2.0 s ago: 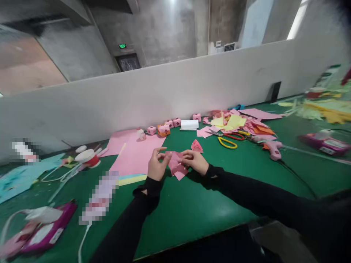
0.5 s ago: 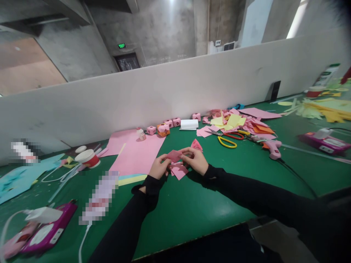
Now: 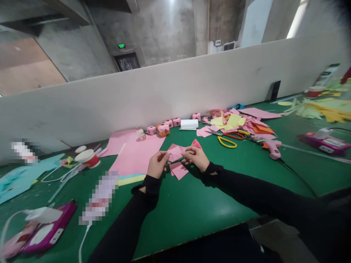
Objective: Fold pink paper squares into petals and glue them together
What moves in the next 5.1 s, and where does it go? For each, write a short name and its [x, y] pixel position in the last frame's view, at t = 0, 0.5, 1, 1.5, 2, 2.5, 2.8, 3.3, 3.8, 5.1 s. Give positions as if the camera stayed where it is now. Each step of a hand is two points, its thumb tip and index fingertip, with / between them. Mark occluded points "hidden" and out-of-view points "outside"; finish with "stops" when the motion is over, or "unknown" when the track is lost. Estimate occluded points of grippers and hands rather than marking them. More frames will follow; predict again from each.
pink paper square folded into a petal: [175, 153] [176, 158] [177, 161] [179, 158] [175, 153] [178, 156] [179, 155] [181, 154] [181, 155] [175, 163]
left hand: [172, 153]/[169, 155] [175, 155]/[172, 159] [176, 158]/[173, 159] [177, 155]/[173, 158] [173, 154]/[171, 159] [176, 157]/[174, 162] [176, 156]/[175, 162] [180, 160]/[181, 162] [178, 157]/[176, 158] [176, 156]/[173, 159]
right hand: [180, 153]/[185, 152] [178, 160]/[179, 157] [178, 165]/[181, 161] [175, 167]/[175, 158] [181, 152]/[182, 145] [185, 149]/[185, 143] [179, 160]/[176, 153] [178, 159]/[177, 154] [179, 158]/[179, 156] [177, 162]/[177, 162]

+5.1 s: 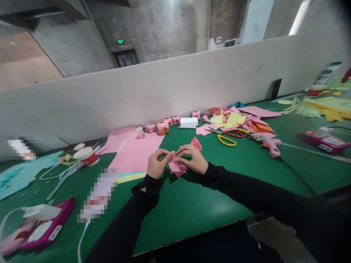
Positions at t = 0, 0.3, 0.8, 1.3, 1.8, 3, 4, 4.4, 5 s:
pink paper square folded into a petal: [174, 161] [175, 161] [175, 160] [173, 156] [174, 153] [175, 157] stops
left hand: [175, 153]/[172, 157] [177, 154]/[174, 156] [177, 156]/[175, 158] [169, 151]/[167, 152] [176, 155]/[173, 153] [171, 157]/[174, 155] [172, 161]/[171, 154] [178, 157]/[177, 158] [177, 156]/[175, 156]
right hand: [176, 160]/[176, 160] [176, 159]/[177, 161] [177, 158]/[178, 159] [179, 149]/[178, 148] [179, 152]/[180, 147] [178, 155]/[172, 152] [175, 161]/[175, 159] [178, 154]/[177, 156] [180, 157]/[178, 155]

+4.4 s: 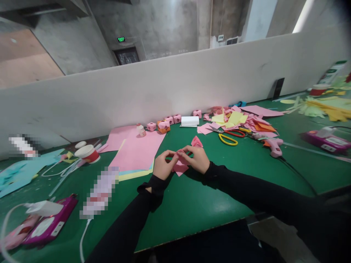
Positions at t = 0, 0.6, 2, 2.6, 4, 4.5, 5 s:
left hand: [179, 155]/[178, 156] [178, 154]/[176, 155] [178, 156]/[177, 155] [180, 155]/[179, 156] [179, 154]/[179, 157] [178, 155]/[180, 151] [177, 154]/[179, 148]

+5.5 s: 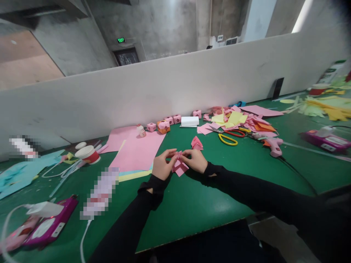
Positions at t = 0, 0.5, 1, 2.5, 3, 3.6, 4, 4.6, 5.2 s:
pink paper square folded into a petal: [178, 158] [175, 158] [171, 152] [176, 157] [176, 158] stops
left hand: [178, 156]/[177, 151] [171, 154]/[169, 153] [171, 152]/[167, 151] [175, 158]/[176, 154] [176, 157]/[175, 155] [176, 158]/[176, 157] stops
right hand: [179, 156]/[179, 161] [180, 164]/[175, 158] [176, 157]/[174, 155] [178, 157]/[178, 160] [181, 154]/[179, 157] [181, 155]/[178, 156] [182, 152]/[180, 152] [179, 158]/[179, 159] [178, 156]/[178, 157]

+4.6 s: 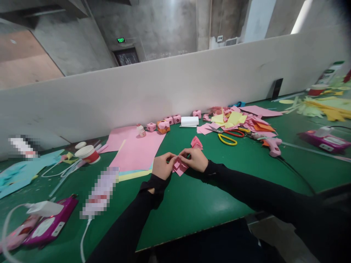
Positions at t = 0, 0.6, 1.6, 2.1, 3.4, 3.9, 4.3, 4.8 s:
pink paper square folded into a petal: [177, 161] [177, 160] [177, 158] [178, 159] [176, 159] [179, 158] [181, 155] [177, 155]
left hand: [177, 157]/[178, 159] [177, 155]/[177, 157] [177, 154]/[176, 151] [178, 155]/[177, 158] [174, 155]/[174, 158] [176, 156]/[176, 159] [173, 156]/[173, 160] [177, 154]/[176, 153]
right hand: [179, 157]/[179, 159] [178, 156]/[178, 157] [180, 155]/[179, 157] [180, 155]/[179, 156] [184, 151]/[182, 153] [181, 153]/[180, 155] [184, 150]/[183, 152] [178, 155]/[177, 148]

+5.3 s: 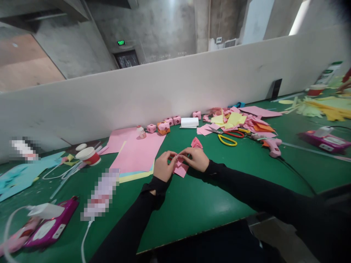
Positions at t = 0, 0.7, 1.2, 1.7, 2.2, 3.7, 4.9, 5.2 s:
pink paper square folded into a petal: [179, 159] [177, 157] [179, 159] [179, 158] [179, 159] [195, 143] stops
small pink paper square: [181, 170] [181, 170] [181, 170] [181, 170] [181, 170] [181, 170] [180, 164] [181, 161]
right hand: [180, 156]/[178, 157] [183, 150]/[183, 152] [180, 156]/[182, 159] [181, 155]/[182, 158] [182, 155]/[180, 155] [198, 144]/[199, 145] [180, 169]/[179, 157] [183, 156]/[181, 151]

